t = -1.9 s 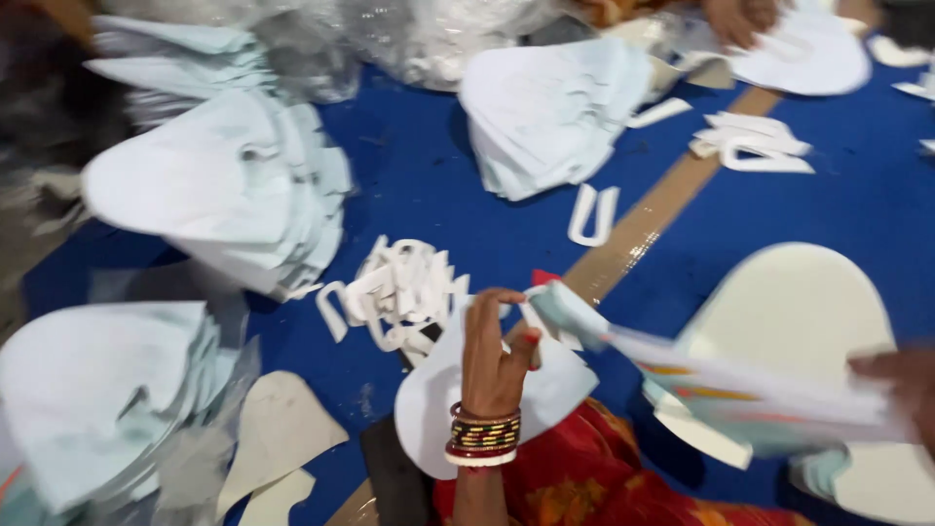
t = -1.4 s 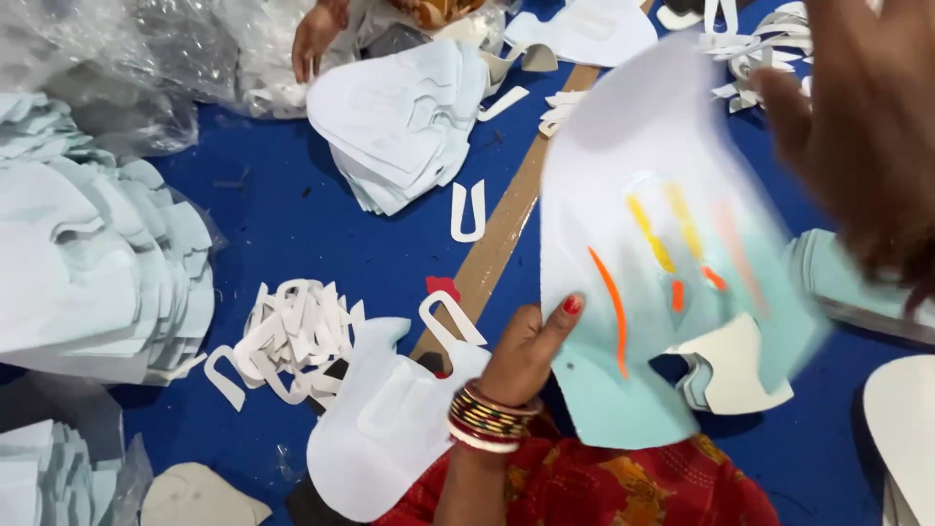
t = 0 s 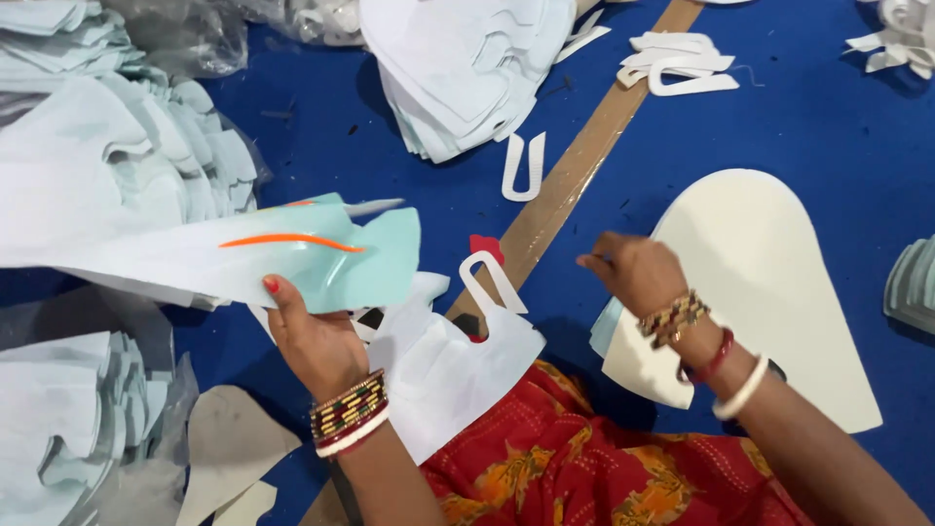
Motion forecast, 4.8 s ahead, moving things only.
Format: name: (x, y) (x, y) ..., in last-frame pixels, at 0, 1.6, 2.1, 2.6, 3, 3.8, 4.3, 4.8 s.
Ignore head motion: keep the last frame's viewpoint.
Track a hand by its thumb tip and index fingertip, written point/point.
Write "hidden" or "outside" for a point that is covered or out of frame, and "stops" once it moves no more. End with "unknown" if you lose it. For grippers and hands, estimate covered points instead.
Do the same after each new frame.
white and mint printed shoe upper: (219, 251) (782, 254) (918, 257) outside (856, 232) (760, 247) (757, 251) (756, 254)
left hand: (264, 285)/(286, 243) (692, 310)/(681, 277) (713, 334)/(662, 246) (706, 340)/(670, 237) (703, 270)/(708, 239) (686, 288)/(667, 256) (686, 291)/(666, 260) (685, 293)/(663, 262)
right hand: (588, 262)/(597, 247) (869, 304)/(893, 279) unknown

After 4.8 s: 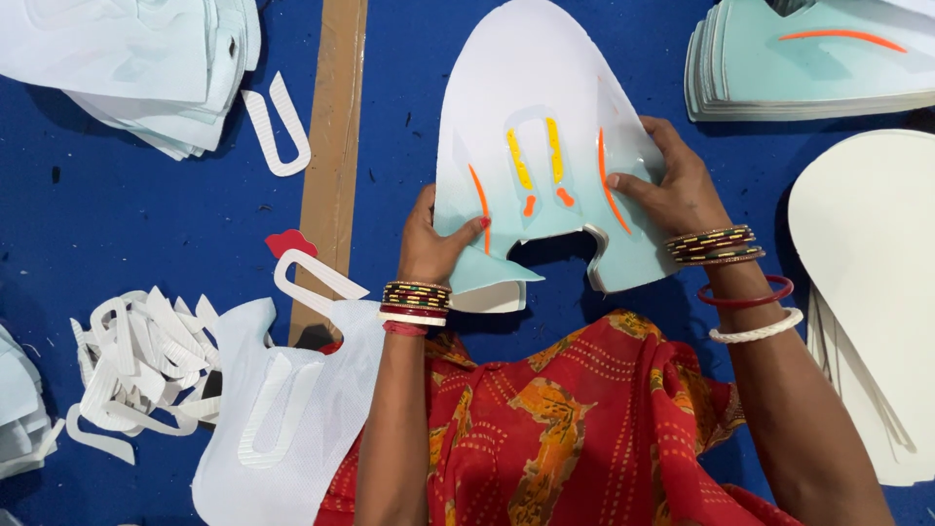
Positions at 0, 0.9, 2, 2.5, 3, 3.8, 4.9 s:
white and mint printed shoe upper: (536, 146) (538, 151) (539, 156) (557, 161) stops
left hand: (488, 222)/(458, 194) (487, 222)/(458, 194) (494, 239)/(429, 154) (492, 270)/(482, 236) (486, 274)/(482, 247) (486, 268)/(479, 237) (499, 277)/(484, 257)
right hand: (604, 183)/(634, 124) (604, 190)/(638, 126) (617, 212)/(628, 179) unknown

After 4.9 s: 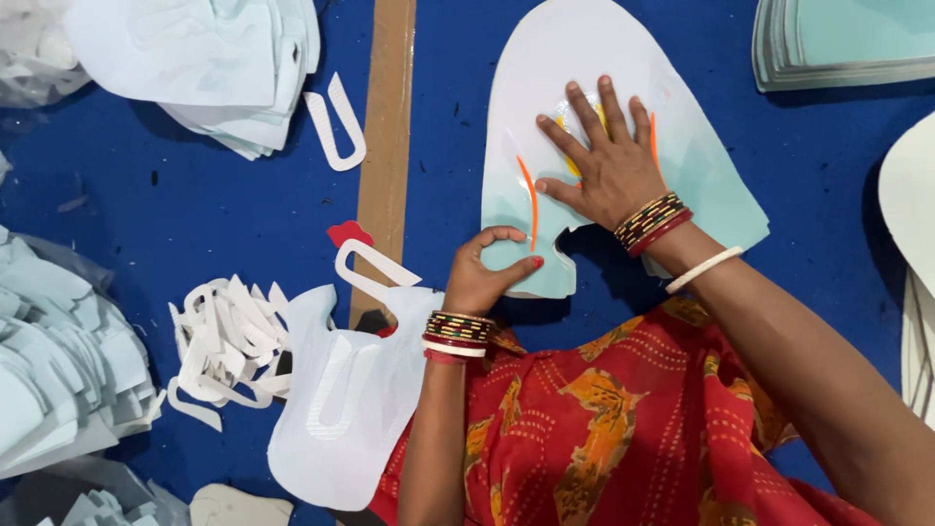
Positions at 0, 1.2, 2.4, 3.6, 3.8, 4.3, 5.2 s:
white and mint printed shoe upper: (596, 143) (591, 137) (567, 160) (583, 149) stops
left hand: (539, 264)/(524, 243) (523, 254)/(504, 226) (587, 278)/(525, 204) (562, 208)/(504, 157) (562, 210)/(522, 159) (569, 208)/(535, 154) (589, 234)/(521, 136)
right hand: (537, 188)/(540, 117) (553, 162)/(546, 108) (597, 76)/(601, 31) (725, 157)/(790, 95) (566, 223)/(547, 168) (518, 141)/(501, 88) (706, 168)/(738, 124)

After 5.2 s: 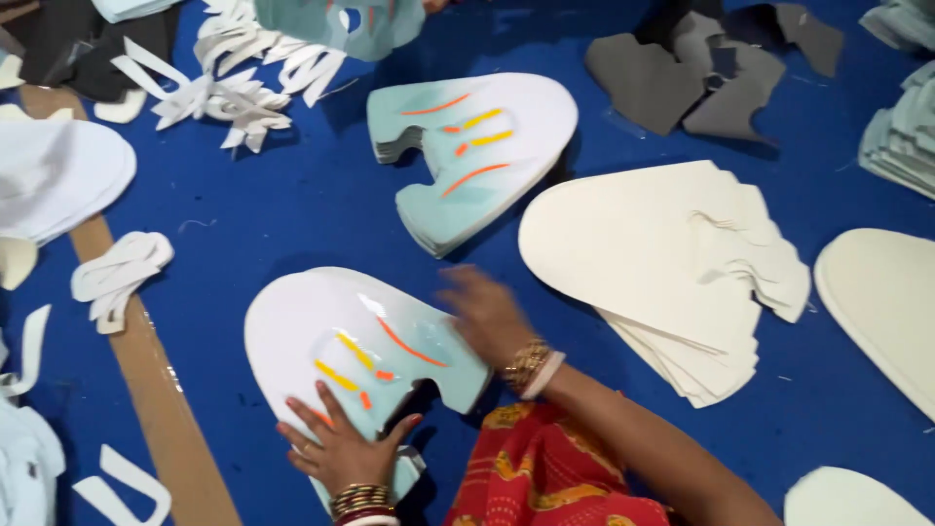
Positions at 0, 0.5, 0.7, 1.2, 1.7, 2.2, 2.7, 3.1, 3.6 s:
cream shoe lining sheet: (650, 248) (666, 262) (696, 236) (374, 364) (323, 418) stops
left hand: (415, 415)/(316, 379) (364, 427)/(320, 402) (371, 438)/(321, 406) (368, 518)/(331, 493) outside outside outside unknown
right hand: (450, 323)/(447, 290) (635, 282)/(630, 276) (676, 238)/(679, 234) (374, 269)/(379, 257) (299, 516)/(264, 515) outside (315, 522)/(315, 514) (274, 501)/(272, 494) outside

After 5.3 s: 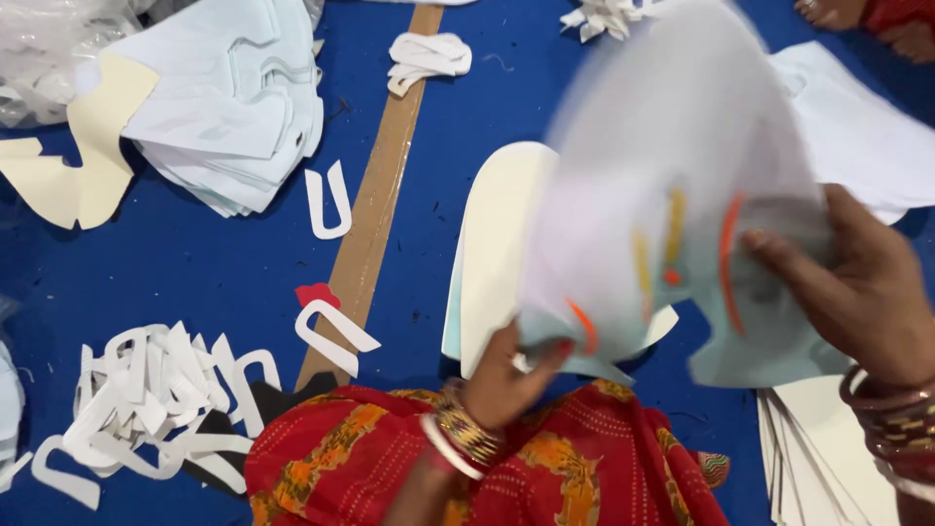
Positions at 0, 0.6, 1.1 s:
left hand: (567, 351)/(567, 321) (512, 337)/(434, 272) (514, 329)/(438, 266)

